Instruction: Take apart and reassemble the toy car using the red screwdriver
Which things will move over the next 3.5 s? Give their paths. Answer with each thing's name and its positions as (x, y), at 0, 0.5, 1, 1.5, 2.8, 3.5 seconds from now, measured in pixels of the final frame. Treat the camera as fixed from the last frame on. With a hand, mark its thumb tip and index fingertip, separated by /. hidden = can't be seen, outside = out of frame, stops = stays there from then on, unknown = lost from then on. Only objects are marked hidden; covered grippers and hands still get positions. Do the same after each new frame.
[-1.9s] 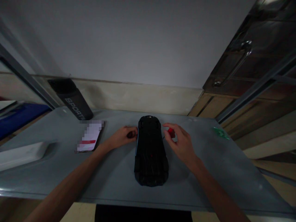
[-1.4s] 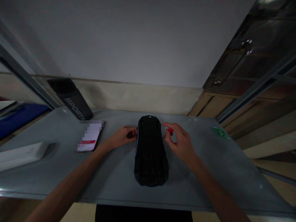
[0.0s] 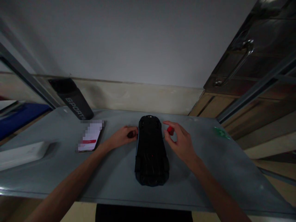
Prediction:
red screwdriver: (170, 131) (170, 131) (170, 132) (170, 131) (139, 126) (140, 129)
right hand: (166, 131)/(162, 124) (165, 131)/(161, 124) (164, 131)/(160, 126) (167, 131)/(162, 125) (134, 130)/(137, 130) (137, 127)/(139, 128)

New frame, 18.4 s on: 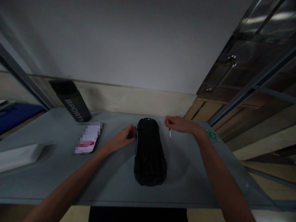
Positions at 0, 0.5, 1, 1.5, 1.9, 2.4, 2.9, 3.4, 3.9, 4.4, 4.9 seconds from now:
red screwdriver: (169, 128) (166, 134) (167, 135) (167, 135) (167, 135) (167, 135) hidden hidden hidden hidden hidden
black toy car chassis: (150, 152) (150, 152) (151, 151) (151, 149) (151, 149) (151, 152) (175, 150) (178, 151) (175, 149) stops
left hand: (136, 138)/(137, 134) (137, 138)/(139, 122) (138, 138)/(141, 123) (138, 139)/(140, 122) (141, 136)/(141, 122) (141, 136)/(142, 124) (142, 135)/(142, 123) (142, 134)/(141, 123) (140, 132)/(140, 122) (140, 133)/(139, 123) (141, 134)/(142, 133)
right hand: (166, 126)/(166, 127) (166, 135)/(163, 133) (152, 118)/(150, 122) (154, 113)/(147, 118) (152, 113)/(146, 116) (135, 147)/(131, 126) (173, 136)/(171, 131) (183, 141)/(178, 137) (176, 140)/(172, 134) stops

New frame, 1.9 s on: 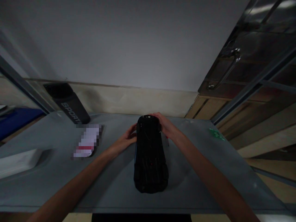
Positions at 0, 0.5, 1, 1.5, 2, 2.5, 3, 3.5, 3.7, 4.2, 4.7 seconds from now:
black toy car chassis: (150, 152) (149, 156) (175, 154) (179, 153) (176, 151) stops
left hand: (141, 137)/(141, 123) (141, 137)/(142, 125) (142, 137)/(142, 124) (141, 135)/(141, 123) (140, 134)/(139, 123) (139, 135)/(138, 124) (140, 136)/(141, 135) stops
right hand: (151, 114)/(145, 117) (134, 150)/(129, 128) (173, 138)/(171, 132) (184, 142)/(179, 138) (177, 140)/(173, 134) (177, 141)/(173, 134) (177, 141)/(173, 135) (177, 142)/(172, 135) (177, 142)/(172, 134) (179, 140)/(171, 134) (179, 138)/(171, 135)

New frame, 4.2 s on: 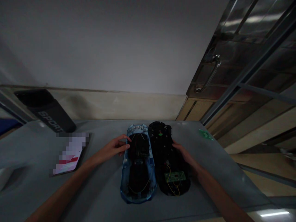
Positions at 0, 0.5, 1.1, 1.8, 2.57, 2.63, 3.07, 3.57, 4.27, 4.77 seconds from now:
black toy car chassis: (167, 158) (167, 158) (167, 158) (167, 158) (167, 158) (168, 158) (168, 158) (172, 154) (178, 149) (179, 148)

